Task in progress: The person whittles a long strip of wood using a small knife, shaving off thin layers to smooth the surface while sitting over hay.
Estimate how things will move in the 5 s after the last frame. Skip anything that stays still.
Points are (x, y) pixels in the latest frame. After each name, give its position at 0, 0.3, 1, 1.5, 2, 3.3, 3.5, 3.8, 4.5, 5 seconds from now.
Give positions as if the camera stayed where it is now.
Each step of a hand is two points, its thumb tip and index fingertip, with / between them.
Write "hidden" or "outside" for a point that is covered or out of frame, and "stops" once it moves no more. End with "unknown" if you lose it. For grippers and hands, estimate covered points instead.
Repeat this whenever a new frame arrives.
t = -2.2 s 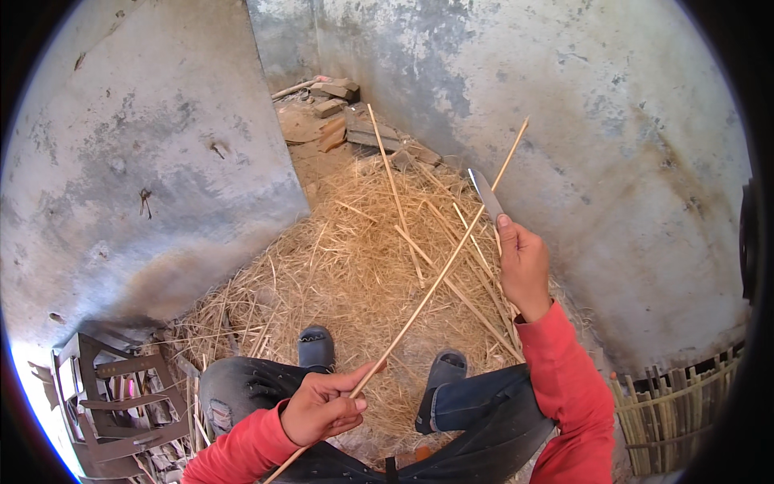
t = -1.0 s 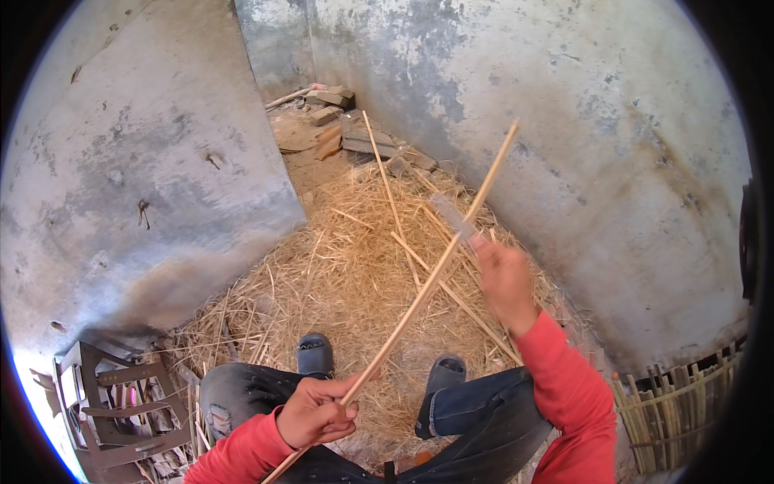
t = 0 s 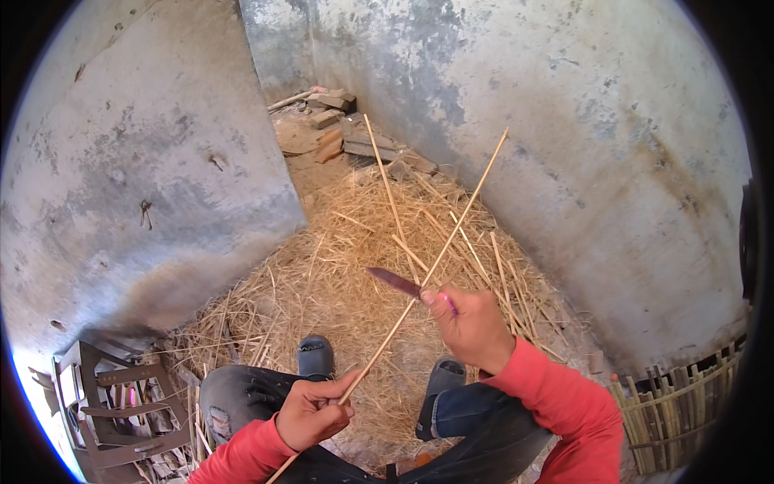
long thin bamboo strip: (415, 296) (413, 297) (408, 290) (433, 298) (405, 292) (455, 288) (453, 285) (442, 283) (441, 297) (427, 283)
small knife with pink handle: (418, 292) (417, 292) (409, 297) (502, 206) (398, 317) (473, 272) (467, 259) (418, 311) (459, 257) (395, 337)
left hand: (348, 412)/(364, 373) (348, 409)/(360, 370) (345, 411)/(368, 366) (343, 427)/(374, 389) (338, 411)/(365, 373) (362, 416)/(371, 385) (359, 414)/(369, 385) (355, 410)/(364, 380) (360, 413)/(370, 383) (355, 405)/(364, 373)
right hand: (436, 284)/(443, 300) (432, 288)/(436, 300) (421, 297)/(425, 312) (503, 215)/(498, 239) (409, 317)/(422, 333) (479, 280)/(478, 290) (479, 266)/(478, 283) (444, 294)/(448, 302) (451, 278)/(455, 289) (410, 333)/(432, 345)

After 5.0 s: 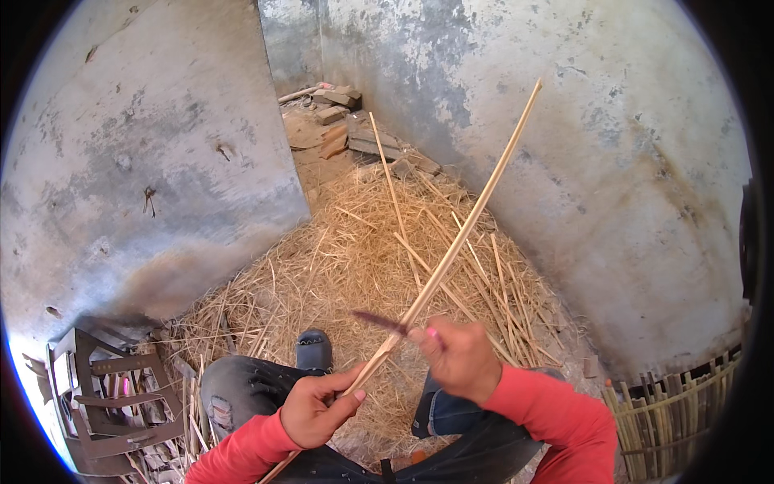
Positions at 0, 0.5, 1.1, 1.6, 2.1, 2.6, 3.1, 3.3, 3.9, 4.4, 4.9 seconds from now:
long thin bamboo strip: (437, 277) (456, 263) (495, 282) (476, 300) (477, 303) (475, 303) (473, 305) (471, 309) (472, 310) (474, 309) (480, 293)
small knife with pink handle: (405, 329) (519, 236) (569, 228) (550, 240) (547, 245) (543, 244) stops
left hand: (362, 398)/(371, 366) (362, 406)/(373, 372) (373, 420)/(388, 387) outside/(43, 228) outside/(36, 223) outside/(37, 260) unknown
right hand: (421, 326)/(440, 339) (468, 266)/(499, 258) (525, 239)/(547, 245) (502, 260)/(529, 264) (498, 267)/(524, 270) stops

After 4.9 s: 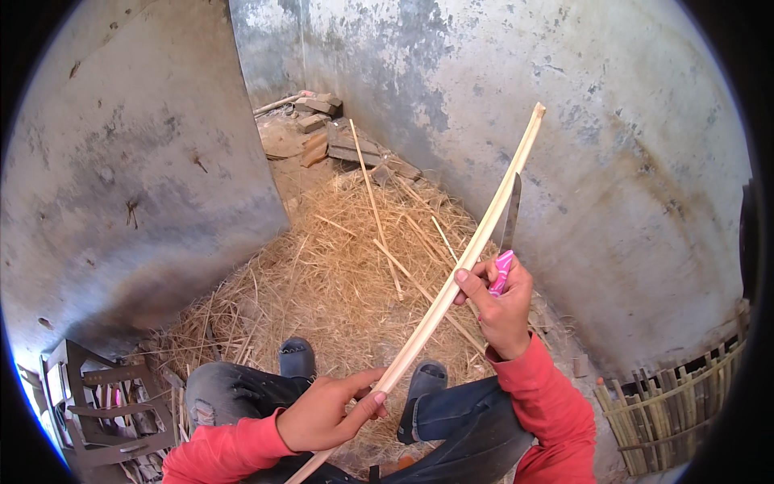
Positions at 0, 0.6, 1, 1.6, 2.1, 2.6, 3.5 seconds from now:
long thin bamboo strip: (444, 299) (443, 298) (443, 297) (412, 295) (436, 303) (416, 288) (397, 306)
small knife with pink handle: (507, 249) (500, 252) (498, 253) (430, 291) (510, 235) (429, 266) (406, 294)
left hand: (384, 401)/(389, 372) (384, 399)/(390, 377) (383, 401)/(388, 377) (376, 390)/(379, 347) (358, 403)/(368, 366) (346, 390)/(355, 355) (345, 394)/(356, 357)
right hand: (460, 272)/(488, 279) (456, 278)/(485, 283) (458, 282)/(481, 286) (413, 317)/(421, 310) (505, 240)/(500, 261) (425, 284)/(439, 298) (407, 307)/(423, 317)

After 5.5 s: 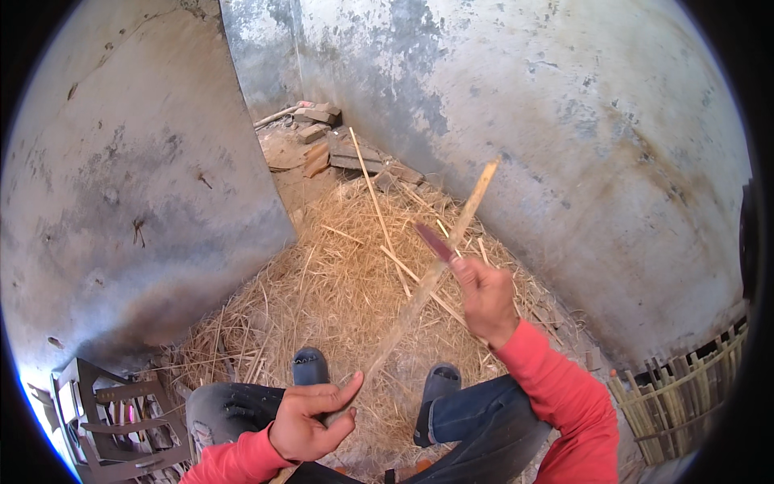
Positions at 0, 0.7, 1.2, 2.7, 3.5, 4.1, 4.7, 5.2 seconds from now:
long thin bamboo strip: (409, 315) (403, 328) (468, 317) (450, 396) (439, 407) stops
small knife with pink handle: (451, 257) (445, 281) (553, 228) (490, 374) (429, 427) (410, 451) (410, 458) (412, 460)
left hand: (352, 413)/(362, 378) (364, 406)/(365, 365) (330, 454)/(337, 421) outside outside outside/(375, 481) outside/(376, 481) outside/(379, 479)
right hand: (456, 263)/(456, 280) (427, 290)/(422, 305) (530, 227)/(514, 232) (488, 388)/(487, 398) (441, 432)/(449, 435) (434, 443)/(440, 449) (420, 460)/(432, 465) (397, 470)/(407, 467)

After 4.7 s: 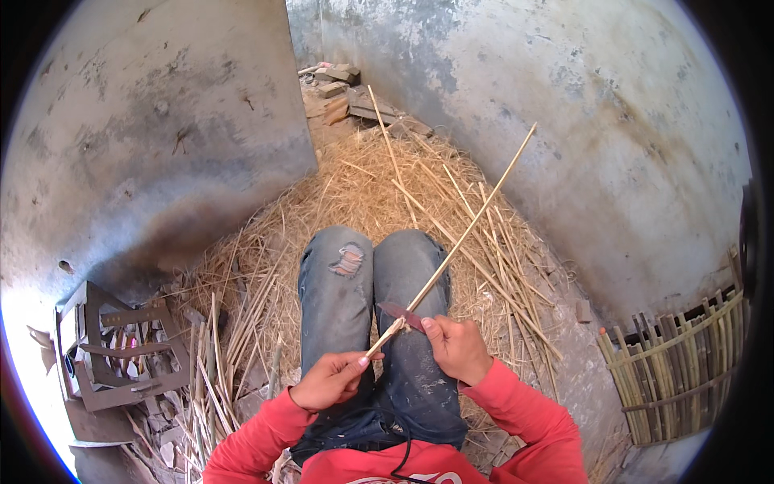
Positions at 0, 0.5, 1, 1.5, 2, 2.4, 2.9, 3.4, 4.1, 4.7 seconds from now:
long thin bamboo strip: (443, 266) (446, 265) (444, 259) (413, 296) (428, 288) (437, 277) (443, 262) (448, 256) (445, 258) (408, 300)
small knife with pink handle: (417, 323) (421, 312) (482, 258) (525, 198) (457, 262) (438, 290) (454, 260) (460, 247) (464, 248) (525, 194)
left hand: (364, 360)/(383, 358) (371, 359)/(385, 353) (348, 374)/(365, 373) (280, 398)/(279, 400) (305, 397)/(296, 397) (330, 389)/(323, 396) (350, 368)/(345, 382) (364, 356)/(358, 369) (347, 374)/(340, 383) (267, 407)/(257, 406)
right hand: (427, 320)/(437, 337) (407, 321)/(416, 322) (480, 269)/(477, 279) (524, 204)/(521, 224) (463, 265)/(464, 286) (445, 295)/(452, 315) (466, 258)/(460, 283) (455, 266)/(452, 286) (470, 248)/(472, 266) (527, 194)/(525, 217)

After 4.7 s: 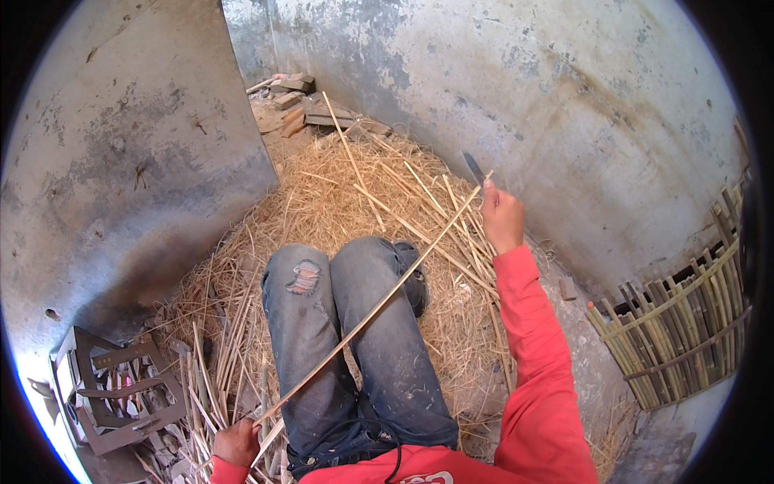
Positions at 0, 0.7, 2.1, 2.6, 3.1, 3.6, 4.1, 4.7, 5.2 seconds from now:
long thin bamboo strip: (380, 306) (407, 270) (411, 266) (413, 264) (411, 265) (411, 265) (413, 267) (408, 267) (405, 265)
small knife with pink handle: (484, 183) (415, 277) (389, 321) (405, 310) (392, 319) (438, 255) (442, 249) (474, 234) (409, 261)
left hand: (258, 429)/(249, 429) (319, 396)/(309, 399) (344, 371)/(333, 377) stops
right hand: (486, 183)/(488, 207) (424, 278)/(432, 298) (377, 328)/(384, 322) (393, 319)/(398, 310) (389, 327)/(387, 323) (415, 265)/(422, 268) (423, 255)/(430, 264) (465, 234)/(466, 249) (420, 258)/(429, 280)

